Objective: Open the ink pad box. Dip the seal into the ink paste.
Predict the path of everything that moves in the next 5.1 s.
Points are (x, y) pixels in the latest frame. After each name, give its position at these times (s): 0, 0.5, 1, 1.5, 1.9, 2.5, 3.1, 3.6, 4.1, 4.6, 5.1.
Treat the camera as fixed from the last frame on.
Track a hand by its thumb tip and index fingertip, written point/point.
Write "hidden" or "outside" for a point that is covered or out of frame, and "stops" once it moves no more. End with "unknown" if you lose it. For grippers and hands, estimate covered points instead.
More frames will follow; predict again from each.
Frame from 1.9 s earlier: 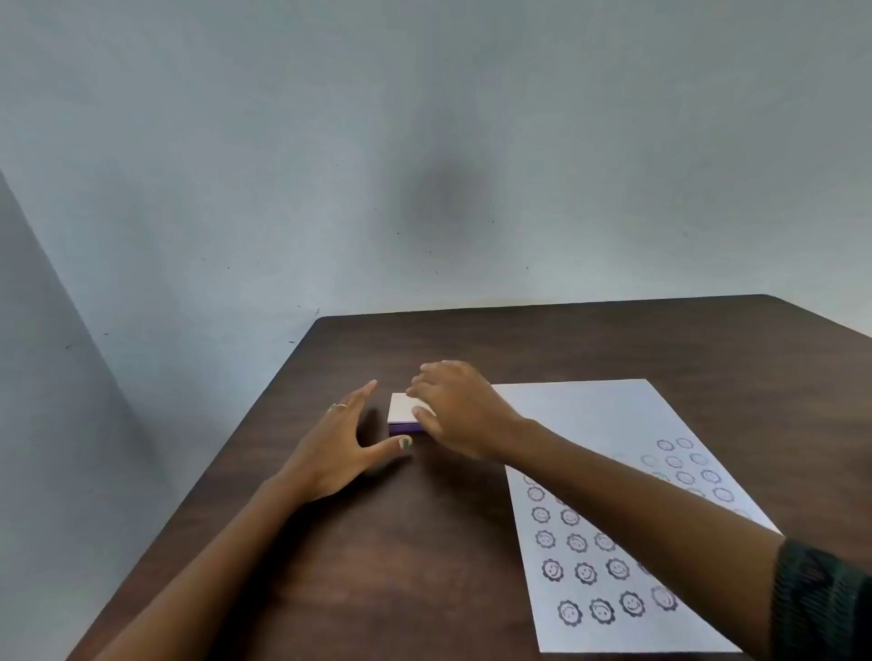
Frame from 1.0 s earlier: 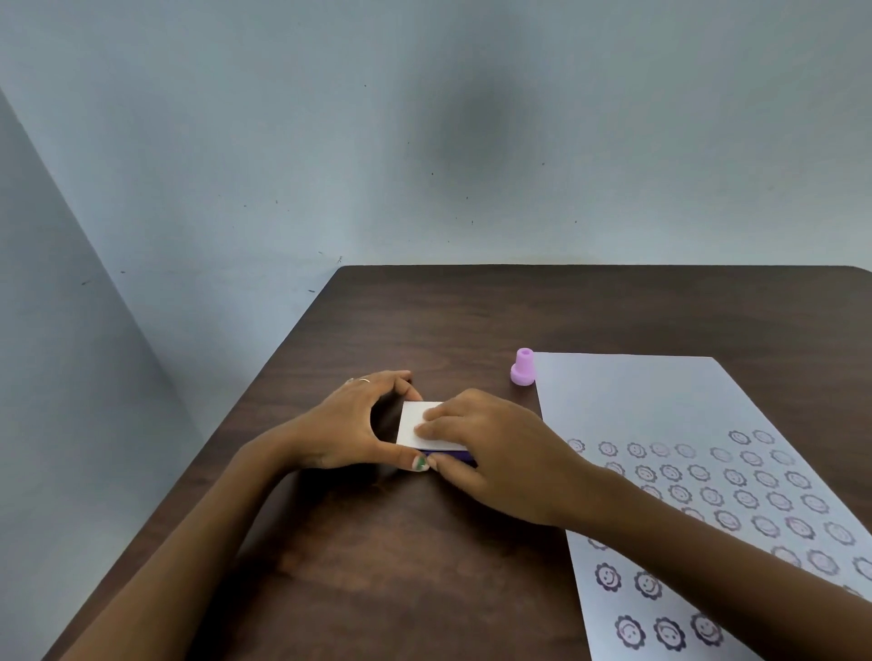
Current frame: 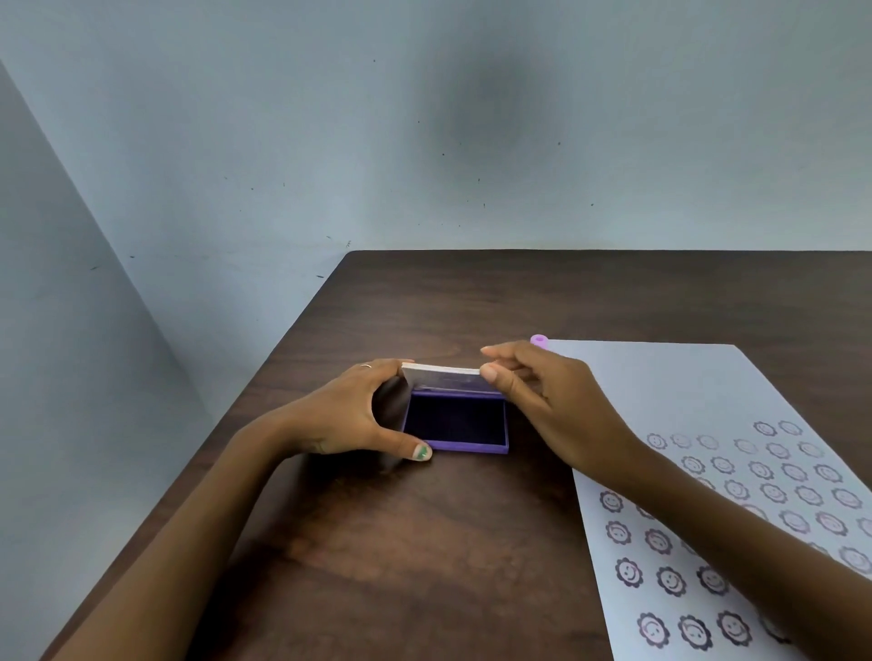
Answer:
small pink seal stamp: (540, 342) (540, 342) (540, 342) (540, 342) (540, 342) (530, 386) (504, 370) (510, 362) (534, 338) (551, 336) (511, 364)
round pink seal lid with yellow smiley: (537, 365) (537, 365) (537, 365) (537, 365) (537, 365) (526, 401) (488, 370) (487, 362) (498, 371) (544, 432) (544, 434)
left hand: (430, 448)/(427, 371) (404, 363)/(416, 366) (414, 372)/(417, 359) (433, 373)/(428, 354) (437, 458)/(443, 391) (450, 436)/(444, 369) (504, 386)/(491, 345) (495, 368)/(488, 336) (512, 375)/(504, 345) (559, 431)/(553, 388) (409, 439)/(400, 331)
right hand: (487, 366)/(480, 346) (513, 354)/(508, 325) (506, 367)/(510, 323) (517, 359)/(508, 335) (531, 362)/(531, 322) (517, 384)/(524, 364) (515, 359)/(498, 351) (519, 362)/(504, 340) (540, 341)/(536, 316) (552, 336)/(557, 315) (511, 353)/(511, 330)

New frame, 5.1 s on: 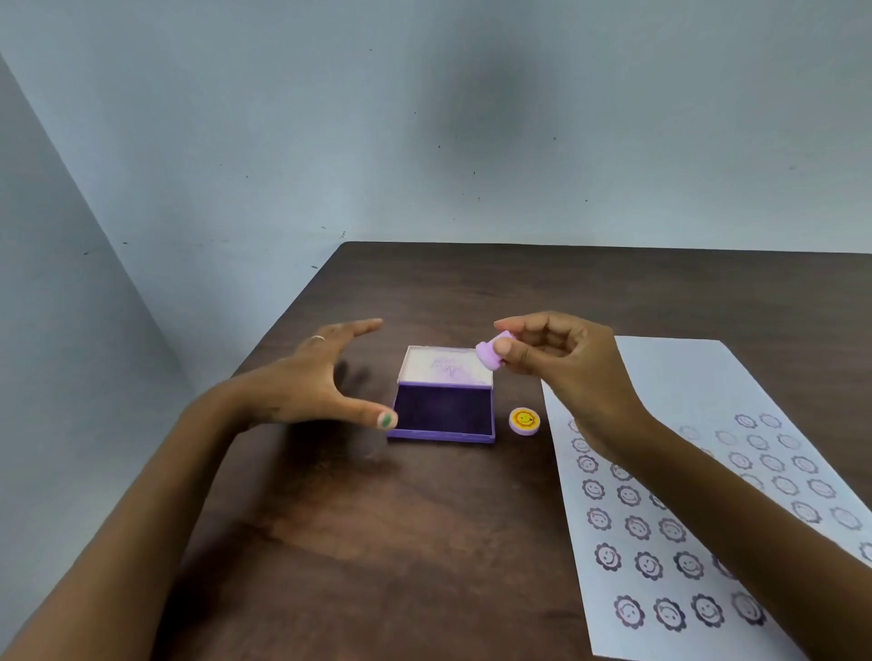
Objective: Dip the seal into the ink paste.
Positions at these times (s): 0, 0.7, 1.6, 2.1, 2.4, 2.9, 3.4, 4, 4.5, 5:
small pink seal stamp: (495, 350) (404, 407) (398, 411) (401, 408) (403, 410) (402, 410) (403, 412) (402, 413) (405, 410) (506, 337)
left hand: (395, 424)/(390, 320) (390, 450)/(395, 349) (393, 447)/(396, 353) (393, 449)/(396, 354) (395, 446)/(399, 354) (398, 447)/(400, 355) (397, 448)/(400, 356) (397, 450)/(400, 355) (402, 450)/(401, 357) (404, 422)/(400, 346)
right hand: (498, 342)/(498, 319) (406, 397)/(393, 369) (401, 404)/(385, 375) (403, 392)/(390, 369) (403, 392)/(390, 373) (400, 397)/(388, 378) (399, 401)/(386, 382) (401, 401)/(388, 383) (402, 402)/(392, 381) (526, 334)/(502, 323)

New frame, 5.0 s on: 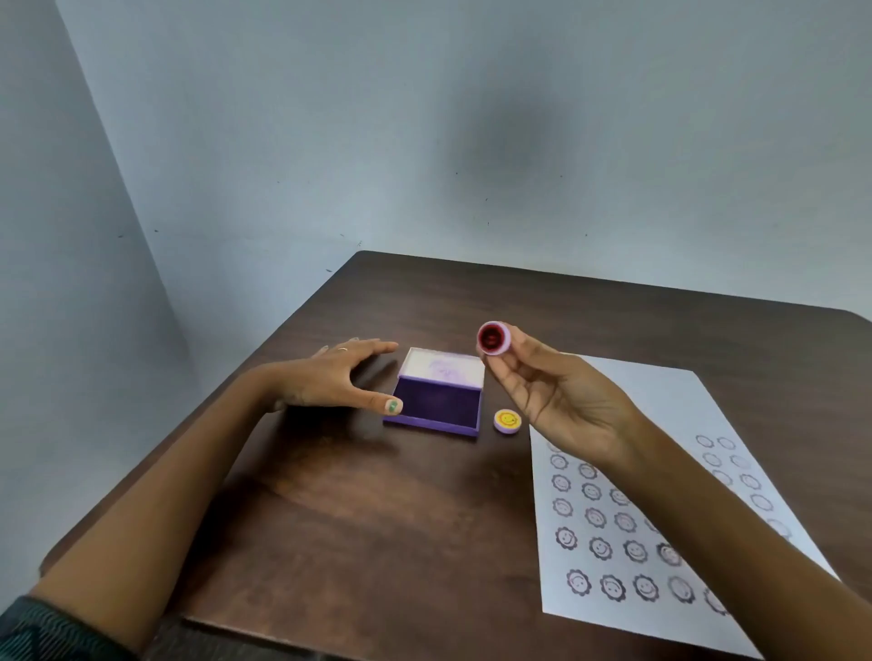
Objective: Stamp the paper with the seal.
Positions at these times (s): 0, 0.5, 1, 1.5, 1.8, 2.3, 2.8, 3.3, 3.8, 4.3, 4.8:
small pink seal stamp: (495, 338) (667, 344) (710, 400) (688, 421) (684, 427) stops
left hand: (400, 409)/(402, 346) (516, 350)/(509, 327) (688, 492)/(648, 402) (687, 490)/(655, 401) stops
right hand: (513, 338)/(493, 328) (690, 344)/(670, 327) (713, 400)/(705, 376) (694, 421)/(675, 397) (689, 427)/(670, 403) (691, 428)/(668, 399) (688, 429)/(667, 396) (684, 435)/(667, 406) (678, 434)/(666, 412) stops

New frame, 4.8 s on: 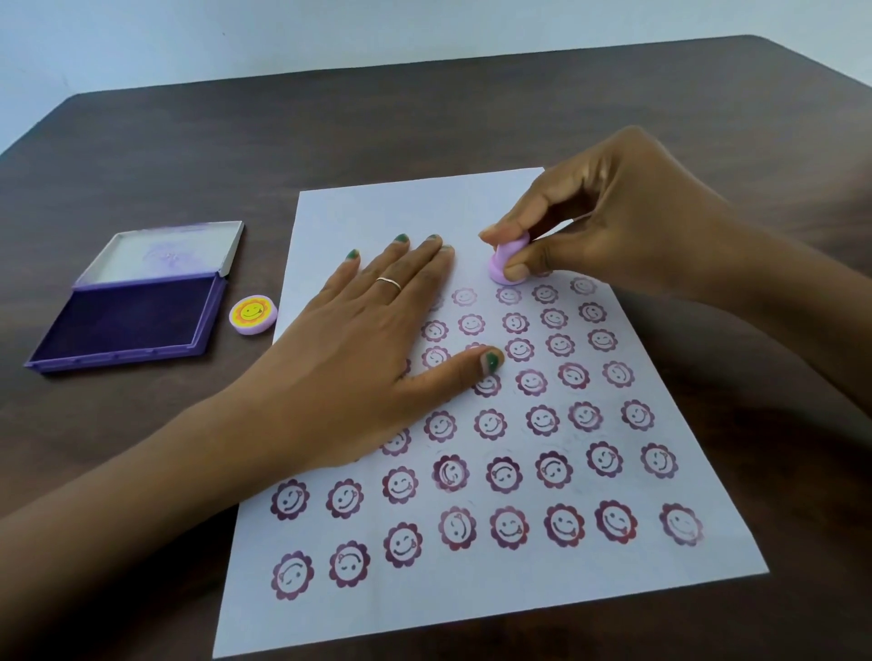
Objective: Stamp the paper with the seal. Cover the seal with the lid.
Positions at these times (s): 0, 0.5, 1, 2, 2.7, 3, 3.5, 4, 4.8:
small pink seal stamp: (508, 260) (530, 235) (577, 136) (138, 150) (206, 127) (184, 128) (141, 130) (248, 92) (322, 100)
round pink seal lid with yellow smiley: (252, 313) (252, 313) hidden hidden (289, 175) (310, 156) (321, 165) (374, 140) (412, 143)
left hand: (495, 355)/(465, 222) (495, 356)/(469, 219) (475, 303)/(458, 181) (280, 316)/(282, 282) (313, 181)/(308, 159) (322, 161)/(311, 129) (334, 172)/(310, 140) (398, 295)/(370, 187) (472, 414)/(456, 248)
right hand: (499, 266)/(486, 236) (516, 240)/(501, 194) (588, 133)/(582, 100) (338, 153)/(343, 107) (388, 147)/(381, 112) (375, 158)/(364, 123) (368, 163)/(355, 125) (406, 116)/(414, 76) (422, 117)/(434, 84)

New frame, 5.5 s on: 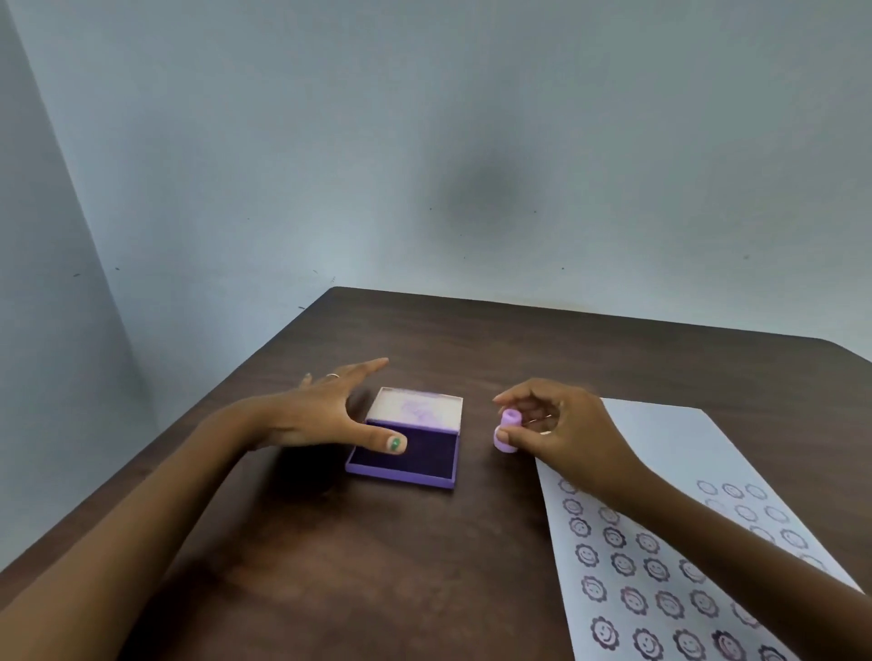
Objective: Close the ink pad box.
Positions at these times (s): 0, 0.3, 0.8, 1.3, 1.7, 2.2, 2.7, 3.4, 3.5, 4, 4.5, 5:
purple ink pad box with white lid: (410, 442) (410, 442) (411, 442) (411, 440) (403, 439) (392, 454) (394, 453) (396, 451) (396, 451) (399, 450) (397, 448) (418, 447)
left hand: (406, 449)/(397, 362) (385, 484)/(389, 371) (389, 489)/(389, 372) (390, 486)/(382, 364) (392, 484)/(389, 372) (390, 489)/(389, 374) (386, 488)/(395, 390) (368, 469)/(401, 417) (367, 471)/(400, 417) (371, 470)/(398, 420) (406, 472)/(427, 412) (459, 455)/(458, 377)
right hand: (498, 426)/(495, 398) (482, 385)/(483, 377) (444, 395)/(446, 395) (448, 378)/(444, 380) (441, 373)/(428, 374) (440, 478)/(409, 452) (441, 498)/(419, 478) (405, 479)/(408, 422) (409, 478)/(408, 427) (415, 469)/(417, 430) (429, 463)/(427, 457) (497, 385)/(486, 377)

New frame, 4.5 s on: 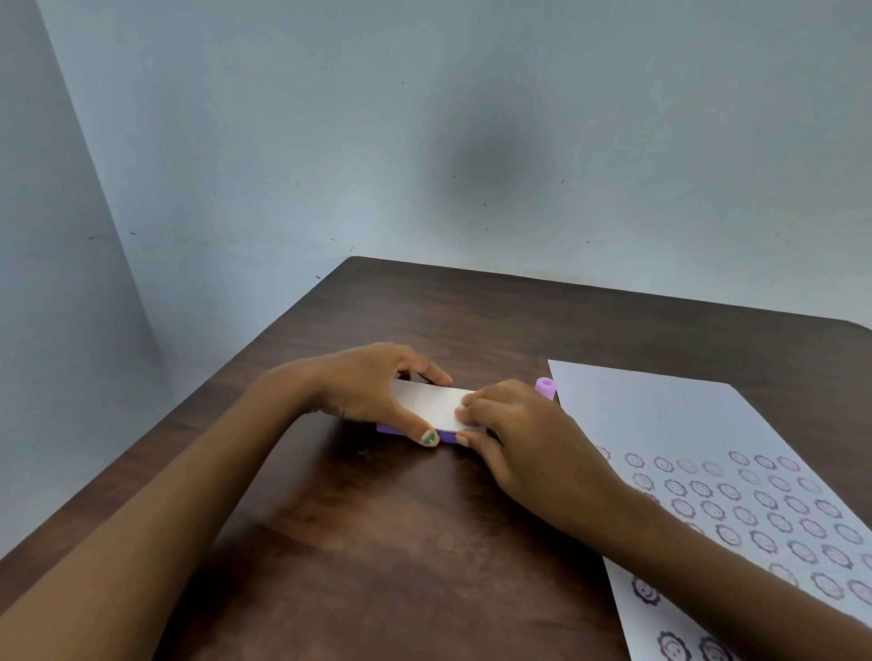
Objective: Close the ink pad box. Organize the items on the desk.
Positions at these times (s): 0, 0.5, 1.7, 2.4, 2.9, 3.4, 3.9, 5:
purple ink pad box with white lid: (429, 412) (448, 411) (460, 389) stops
small pink seal stamp: (545, 388) (545, 388) (535, 376) (530, 370) (527, 381) stops
round pink seal lid with yellow smiley: (538, 413) (538, 413) (532, 391) (529, 382) (527, 391) stops
left hand: (440, 435)/(458, 378) (494, 420)/(490, 344) (534, 434)/(496, 367) (525, 404)/(490, 348) (530, 400)/(492, 340) (532, 411)/(494, 351) (531, 412)/(493, 351) (544, 244)/(515, 215)
right hand: (463, 427)/(459, 422) (538, 349)/(526, 342) (537, 373)/(538, 366) (534, 347)/(545, 357) (616, 352)/(635, 338) (629, 419)/(654, 388) (623, 426)/(649, 391) (600, 264)/(624, 235)

